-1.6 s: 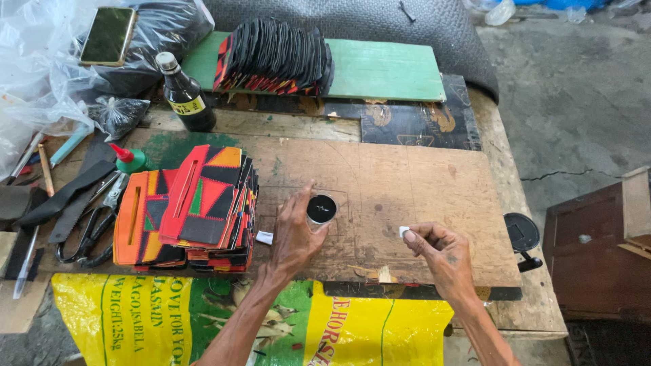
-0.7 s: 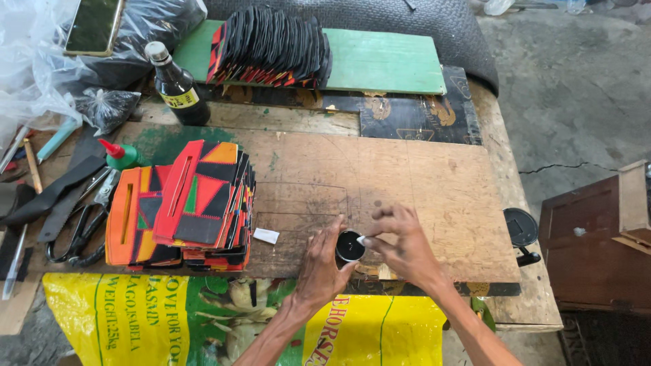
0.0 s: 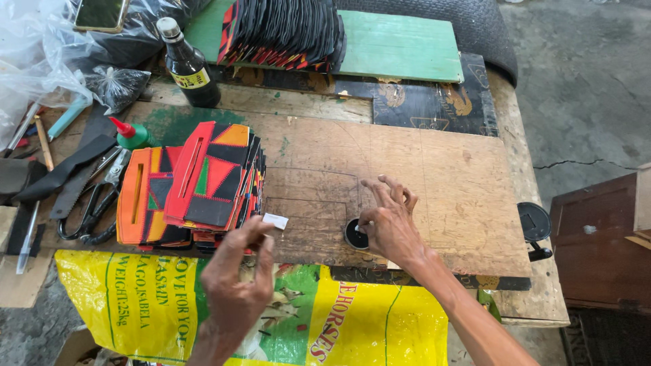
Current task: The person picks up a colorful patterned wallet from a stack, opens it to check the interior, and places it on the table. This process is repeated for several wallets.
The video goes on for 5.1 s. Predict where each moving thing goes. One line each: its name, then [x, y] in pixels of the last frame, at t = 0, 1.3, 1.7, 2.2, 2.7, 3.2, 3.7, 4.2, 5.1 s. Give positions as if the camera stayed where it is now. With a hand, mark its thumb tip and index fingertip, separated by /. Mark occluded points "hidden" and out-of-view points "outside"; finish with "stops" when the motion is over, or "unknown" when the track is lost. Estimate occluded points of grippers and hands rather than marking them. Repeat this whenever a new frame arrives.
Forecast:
patchwork wallet panel with red slotted strip: [207, 176] [221, 172] [220, 169] [255, 167] [321, 211] [338, 231] [357, 241] stops
left hand: [270, 240]/[259, 218] [228, 182]/[179, 137] [212, 179]/[198, 162] [267, 211]/[237, 169] [286, 193]/[275, 169] [327, 219]/[325, 198] [358, 237]/[352, 205] [360, 239]/[353, 209] [361, 239]/[356, 209]
right hand: [370, 231]/[364, 229] [369, 230]/[363, 229] [370, 231]/[363, 230] [371, 234]/[364, 232] [372, 244]/[360, 207] [379, 237]/[377, 231] [393, 218]/[389, 213] [394, 216]/[392, 210] [395, 214]/[389, 204]

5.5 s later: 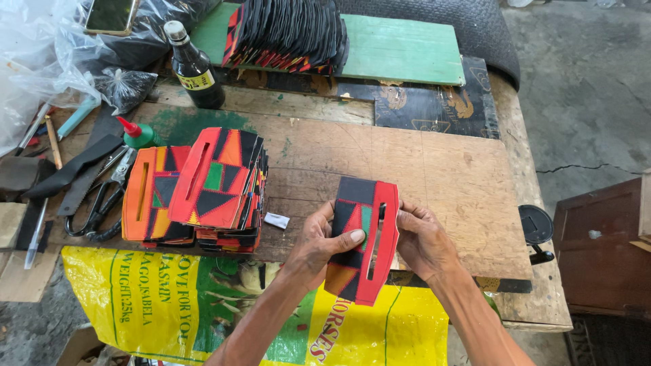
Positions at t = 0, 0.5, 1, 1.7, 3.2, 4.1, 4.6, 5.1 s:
patchwork wallet panel with red slotted strip: [362, 240] [361, 230] [362, 220] [367, 217] [368, 227] [419, 193] [428, 205] [436, 214]
left hand: [362, 235]/[359, 205] [362, 225]/[355, 193] [362, 233]/[352, 183] [368, 237]/[358, 176] [357, 242]/[367, 218] [358, 218]/[358, 184] [368, 224]/[372, 188] [373, 232]/[376, 196]
right hand: [397, 215]/[388, 205] [388, 235]/[380, 219] [388, 237]/[378, 221] [391, 245]/[382, 237] [425, 205]/[419, 200] [418, 226]/[419, 202] [418, 220]/[415, 204] [429, 218]/[425, 206]

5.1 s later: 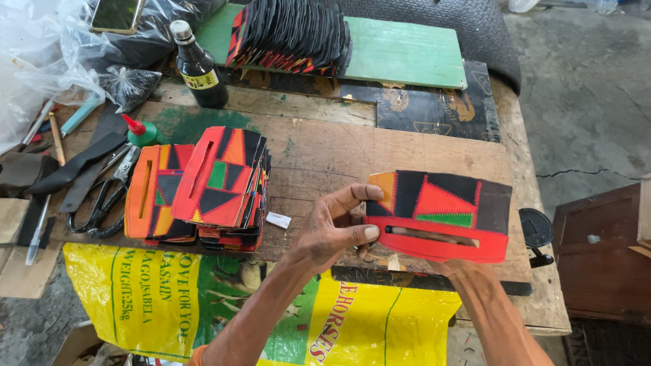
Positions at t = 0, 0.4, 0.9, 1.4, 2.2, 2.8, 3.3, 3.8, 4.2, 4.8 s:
small dye applicator sponge: hidden hidden [494, 215] [431, 207] hidden hidden hidden hidden hidden hidden
patchwork wallet panel with red slotted strip: [438, 216] [435, 214] [419, 231] [398, 208] [415, 234] [415, 240] [417, 246] [414, 243] [415, 235] [424, 223]
left hand: [376, 233]/[379, 197] [373, 229]/[376, 195] [365, 231]/[379, 200] [361, 204]/[358, 183] [376, 232]/[377, 191] [377, 236]/[379, 194] [379, 239]/[383, 199] [379, 229]/[381, 204] [380, 244]/[381, 190] [382, 255]/[385, 190]
right hand: [431, 220]/[427, 208] [423, 221]/[418, 210] [503, 224]/[490, 212] [442, 213]/[440, 208] [438, 211]/[402, 204] [423, 211]/[398, 207] [425, 207]/[400, 205] [427, 210]/[402, 205] [425, 209]/[401, 202] [423, 214]/[404, 200]

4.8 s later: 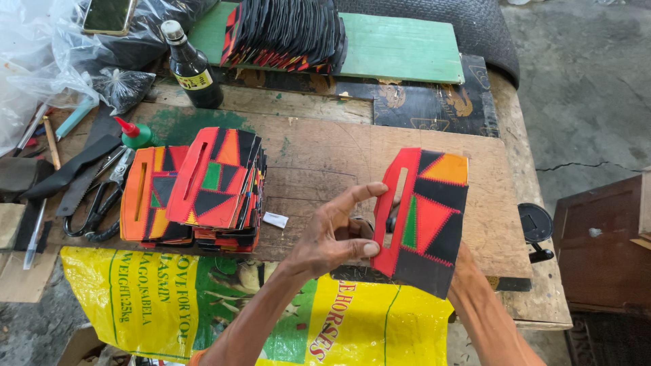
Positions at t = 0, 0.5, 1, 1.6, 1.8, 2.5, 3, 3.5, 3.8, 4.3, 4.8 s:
small dye applicator sponge: hidden hidden hidden hidden hidden hidden hidden hidden hidden [548, 204] [522, 236]
patchwork wallet panel with red slotted strip: [420, 221] [421, 215] [425, 216] [440, 220] [443, 211] [449, 241] [444, 268] [428, 283] [442, 281] [428, 136] [458, 186]
left hand: [378, 253]/[381, 188] [378, 252]/[385, 183] [380, 252]/[387, 181] [383, 229]/[384, 216] [385, 245]/[382, 216] [386, 231]/[387, 209] [384, 240]/[385, 220] [374, 241]/[381, 215] [380, 240]/[386, 214] [427, 139]/[424, 120] [439, 168]/[437, 158]
right hand: [420, 212]/[401, 198] [416, 212]/[403, 201] [408, 219]/[398, 201] [410, 227]/[415, 200] [411, 232]/[419, 203] [418, 231]/[425, 207] [410, 225]/[406, 218] [403, 236]/[404, 230] [404, 230]/[405, 227] [561, 207]/[558, 207] [530, 242]/[532, 241]

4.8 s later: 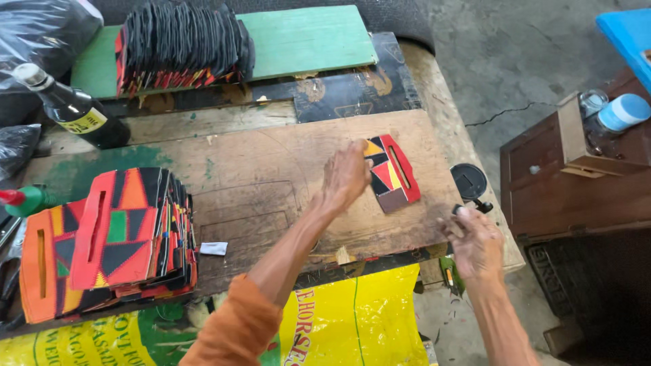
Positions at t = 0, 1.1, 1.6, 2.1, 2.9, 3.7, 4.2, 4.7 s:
small dye applicator sponge: [458, 210] [479, 221] [438, 223] [395, 224] hidden hidden hidden hidden
patchwork wallet panel with red slotted strip: [391, 174] [438, 184] [440, 190] [427, 194] stops
patchwork wallet panel with orange-red slotted strip: [119, 228] [119, 228] [119, 228] [143, 218] [128, 221] [160, 212] [191, 226] [231, 236]
left hand: [368, 160]/[364, 150] [425, 171]/[423, 162] [420, 172]/[418, 156] [122, 205]/[90, 186] [120, 263]/[63, 229] [87, 232]/[74, 213] [130, 227]/[91, 197] [197, 242]/[179, 213]
right hand: [465, 215]/[467, 214] [482, 224]/[487, 224] [473, 229]/[477, 229] [399, 227]/[401, 227] [306, 240]/[299, 241] [300, 237]/[295, 241] [302, 237]/[298, 242] [302, 246]/[299, 242]

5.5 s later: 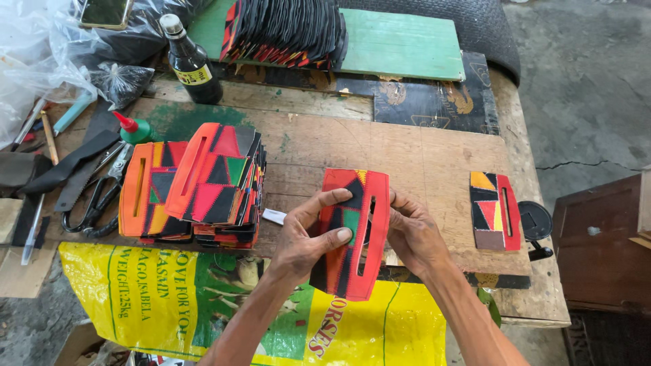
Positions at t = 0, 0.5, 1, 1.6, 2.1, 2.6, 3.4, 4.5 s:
patchwork wallet panel with orange-red slotted strip: [350, 234] [355, 238] [357, 240] [358, 233] [360, 223] [370, 222] [375, 223] [371, 203]
left hand: [350, 236]/[349, 197] [355, 240]/[356, 200] [357, 240]/[357, 200] [362, 239]/[359, 197] [360, 229]/[354, 187] [372, 239]/[367, 201] [376, 240]/[373, 202] [375, 233]/[366, 171]
right hand: [388, 209]/[381, 204] [391, 210]/[380, 197] [393, 209]/[379, 198] [395, 215]/[384, 206] [393, 228]/[380, 212] [406, 205]/[395, 197] [415, 198]/[403, 193] [400, 241]/[388, 219]

